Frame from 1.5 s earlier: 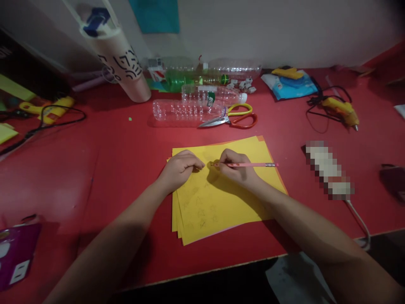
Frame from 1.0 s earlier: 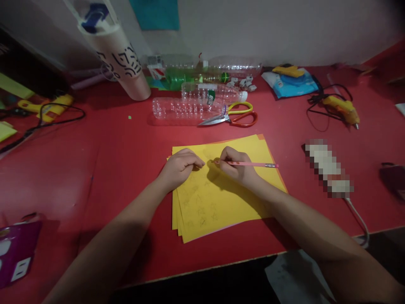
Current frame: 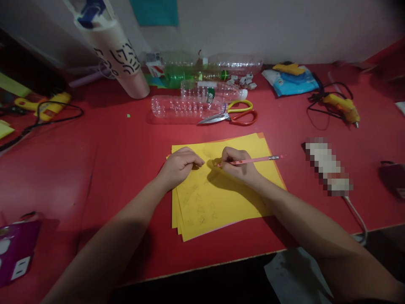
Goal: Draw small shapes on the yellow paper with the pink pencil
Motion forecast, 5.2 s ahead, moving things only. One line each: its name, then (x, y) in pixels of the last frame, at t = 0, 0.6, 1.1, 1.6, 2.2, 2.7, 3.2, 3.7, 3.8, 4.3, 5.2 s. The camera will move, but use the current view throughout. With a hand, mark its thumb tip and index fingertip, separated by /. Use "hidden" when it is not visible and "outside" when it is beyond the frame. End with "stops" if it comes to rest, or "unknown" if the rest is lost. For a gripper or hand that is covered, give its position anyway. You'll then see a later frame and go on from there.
pink pencil: (249, 160) (250, 160) (247, 163) (243, 166) (246, 164) (249, 162) (250, 162) (249, 165) (248, 165) (245, 167) (249, 163)
right hand: (222, 163)/(228, 166) (222, 164)/(228, 166) (218, 164)/(223, 166) (216, 165)/(222, 168) (219, 163)/(225, 166) (222, 162)/(228, 165) (222, 162)/(229, 165) (221, 165)/(226, 167) (220, 166)/(226, 168) (219, 168)/(223, 170) (222, 159)/(225, 158)

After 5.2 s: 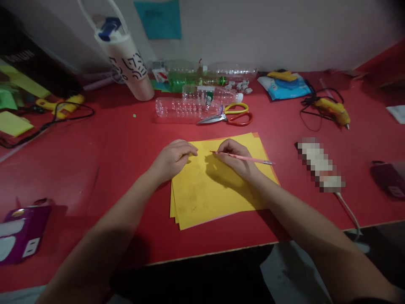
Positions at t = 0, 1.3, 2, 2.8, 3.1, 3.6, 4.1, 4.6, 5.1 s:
left hand: (186, 153)/(196, 157) (192, 174)/(195, 171) (200, 186)/(205, 172) stops
right hand: (218, 154)/(221, 154) (214, 164)/(218, 165) (210, 165)/(217, 168) (210, 166)/(217, 168) (211, 165)/(217, 167) (211, 163)/(217, 165) (211, 161)/(217, 164) (214, 164)/(220, 166) (215, 165)/(221, 166)

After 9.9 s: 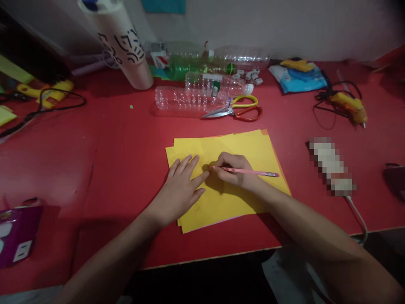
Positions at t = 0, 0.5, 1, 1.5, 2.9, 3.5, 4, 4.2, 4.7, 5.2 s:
pink pencil: (246, 171) (254, 164) (246, 168) (245, 167) (246, 166) (250, 166) (249, 165) (248, 167) (244, 169) (243, 171)
left hand: (203, 186)/(207, 172) (198, 182)/(203, 164) (195, 178)/(204, 174) (196, 179)/(206, 176) stops
right hand: (215, 169)/(221, 172) (220, 160)/(225, 160) (216, 170)/(221, 172) (215, 171)/(221, 174) (216, 166)/(222, 168) (219, 169)/(225, 170) (219, 170)/(225, 171) (217, 170)/(224, 171) (213, 170)/(220, 171) (211, 170)/(219, 172)

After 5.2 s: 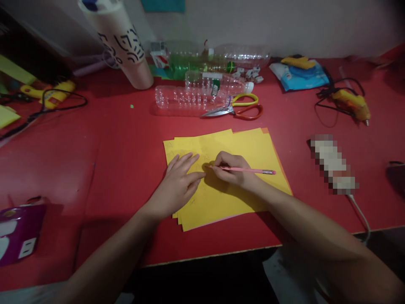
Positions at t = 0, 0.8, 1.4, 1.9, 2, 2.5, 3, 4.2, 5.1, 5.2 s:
pink pencil: (243, 170) (247, 168) (249, 168) (248, 171) (247, 171) (245, 174) (257, 156) (245, 171) stops
left hand: (197, 177)/(206, 175) (197, 178)/(205, 176) (197, 178)/(206, 176) (197, 178)/(206, 175) (197, 178)/(206, 175) (197, 178)/(205, 176) (196, 177)/(204, 175) (192, 173)/(200, 167) stops
right hand: (211, 168)/(219, 171) (217, 167)/(223, 169) (219, 166)/(226, 168) (218, 169)/(223, 171) (217, 170)/(222, 172) (215, 172)/(220, 175) (224, 152)/(229, 160) (214, 174)/(219, 176) (213, 167)/(219, 170) (213, 167)/(219, 171)

